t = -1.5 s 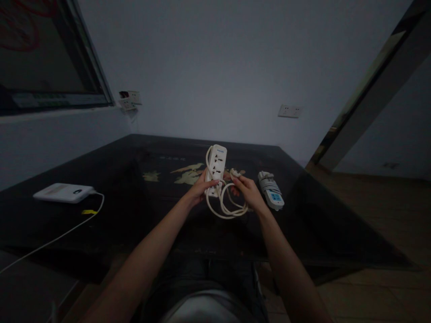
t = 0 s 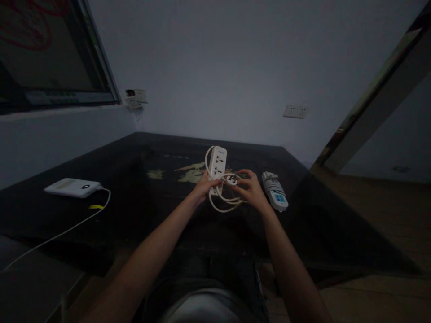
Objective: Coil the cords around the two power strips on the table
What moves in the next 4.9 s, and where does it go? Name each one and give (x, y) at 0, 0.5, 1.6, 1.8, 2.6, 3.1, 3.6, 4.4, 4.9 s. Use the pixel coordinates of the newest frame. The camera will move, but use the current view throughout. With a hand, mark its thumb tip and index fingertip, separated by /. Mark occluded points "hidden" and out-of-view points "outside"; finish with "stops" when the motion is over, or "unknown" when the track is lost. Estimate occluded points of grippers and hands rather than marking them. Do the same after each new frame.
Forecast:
white power strip with cream cord: (218, 170) (214, 164) (219, 165) (226, 169) (229, 173) (228, 175) (220, 169) stops
left hand: (222, 181)/(217, 170) (222, 178)/(213, 163) (225, 183)/(219, 164) (227, 189)/(225, 167) (226, 192)/(227, 170) (227, 192)/(227, 169) (224, 183)/(219, 163) (223, 180)/(216, 160) (214, 168)/(215, 161)
right hand: (232, 185)/(233, 185) (228, 191)/(228, 190) (247, 174)/(247, 175) (238, 181)/(237, 183) (246, 177)/(248, 173) (258, 148)/(261, 146) (253, 169)/(251, 168) (244, 184)/(242, 187) (252, 175)/(255, 180)

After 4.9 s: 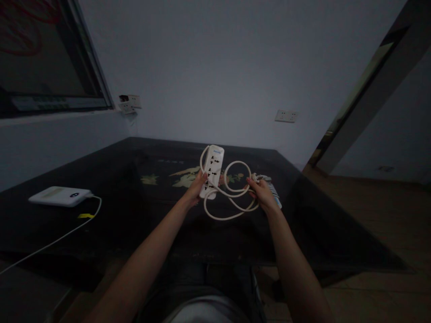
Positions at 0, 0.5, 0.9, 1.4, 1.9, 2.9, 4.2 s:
white power strip with cream cord: (212, 171) (215, 175) (219, 178) (219, 177) (218, 176) (214, 178) (211, 176)
left hand: (209, 172)/(209, 166) (218, 180)/(214, 168) (222, 189)/(218, 171) (218, 180)/(217, 170) (220, 189)/(215, 170) (217, 190)/(215, 172) (218, 185)/(213, 175)
right hand: (246, 178)/(249, 184) (245, 182)/(245, 185) (242, 184)/(245, 190) (241, 183)/(247, 189) (247, 178)/(247, 183) (224, 218)/(225, 209) (239, 187)/(241, 186)

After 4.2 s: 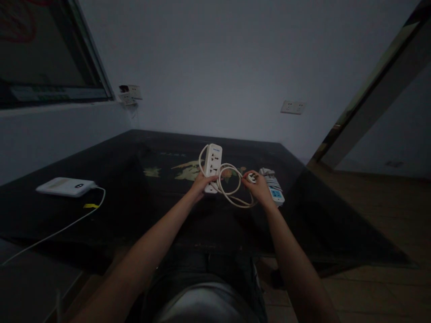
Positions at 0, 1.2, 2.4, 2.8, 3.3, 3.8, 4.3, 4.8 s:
white power strip with cream cord: (213, 169) (208, 166) (217, 171) (218, 169) (218, 170) (219, 171) (217, 173) (222, 178)
left hand: (220, 177)/(216, 167) (214, 174)/(216, 167) (224, 184)/(220, 172) (225, 182)/(219, 170) (224, 182)/(219, 170) (225, 183)/(221, 171) (224, 177)/(218, 166) (227, 184)/(224, 173)
right hand: (242, 180)/(244, 179) (251, 176)/(252, 171) (232, 186)/(231, 185) (235, 186)/(235, 186) (232, 185)/(234, 186) (235, 181)/(237, 176) (233, 179)/(234, 168) (243, 180)/(239, 168)

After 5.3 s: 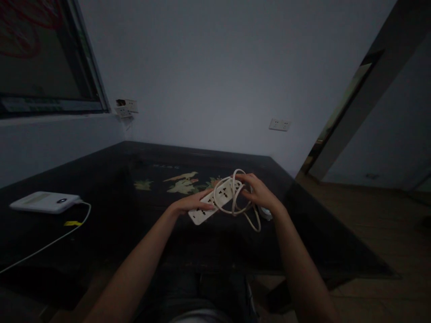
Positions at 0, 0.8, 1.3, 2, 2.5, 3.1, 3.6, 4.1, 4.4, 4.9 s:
white power strip with cream cord: (215, 201) (215, 206) (217, 212) (220, 201) (218, 189) (220, 191) (220, 193) (219, 191) (215, 186) (169, 174)
left hand: (215, 209)/(220, 192) (212, 214)/(221, 199) (209, 223)/(223, 208) (216, 213)/(222, 207) (218, 199)/(219, 189) (218, 212)/(222, 189) (223, 206)/(223, 188) (222, 201)/(221, 185) (217, 194)/(215, 181) (173, 177)/(172, 172)
right hand: (242, 190)/(232, 177) (239, 183)/(234, 178) (232, 191)/(229, 186) (229, 184)/(227, 190) (248, 182)/(230, 177) (231, 193)/(223, 183) (227, 195)/(223, 192) (225, 194)/(220, 189) (231, 185)/(226, 186) (224, 192)/(222, 194)

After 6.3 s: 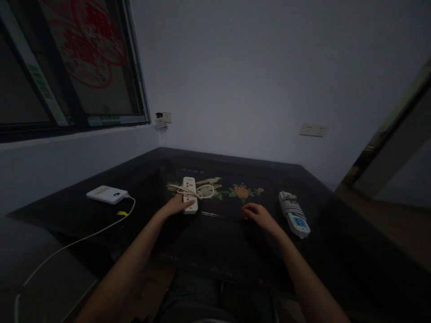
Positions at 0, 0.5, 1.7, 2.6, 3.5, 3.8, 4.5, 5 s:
white power strip with cream cord: (190, 195) (190, 195) (189, 193) (189, 193) (181, 189) stops
blue and white power strip with grey cord: (294, 214) (294, 214) (292, 211) (252, 203) (253, 202) (248, 190) (241, 196) (243, 206)
left hand: (194, 202)/(192, 196) (192, 211)/(188, 198) (239, 207)/(243, 207) (215, 195)/(218, 191) (185, 195)/(192, 188) (241, 220)/(241, 193) (239, 213)/(236, 196) (238, 213)/(238, 201)
right hand: (243, 211)/(242, 212) (244, 211)/(241, 212) (282, 211)/(296, 194) (248, 204)/(263, 189) (249, 204)/(264, 189) (243, 192)/(267, 184) (248, 194)/(253, 185) (250, 197)/(253, 196)

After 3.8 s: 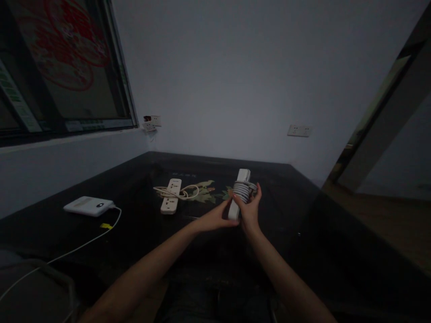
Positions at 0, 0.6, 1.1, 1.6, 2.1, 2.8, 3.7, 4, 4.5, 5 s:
blue and white power strip with grey cord: (240, 193) (233, 199) (235, 209) (235, 210) (234, 209) (234, 210) (233, 204) (226, 192) (223, 192) (234, 212)
left hand: (235, 223)/(234, 196) (233, 217)/(229, 200) (231, 216)/(231, 204) (231, 215)/(231, 205) (230, 215)/(231, 206) (229, 216)/(230, 204) (217, 208)/(227, 198) (216, 199)/(219, 189) (216, 198)/(217, 188) (219, 214)/(228, 204)
right hand: (236, 195)/(258, 185) (241, 197)/(245, 187) (243, 199)/(245, 198) (245, 199)/(245, 196) (246, 199)/(246, 198) (248, 198)/(249, 193) (248, 206)/(246, 207) (242, 206)/(239, 208) (240, 206)/(239, 198) (266, 193)/(264, 193)

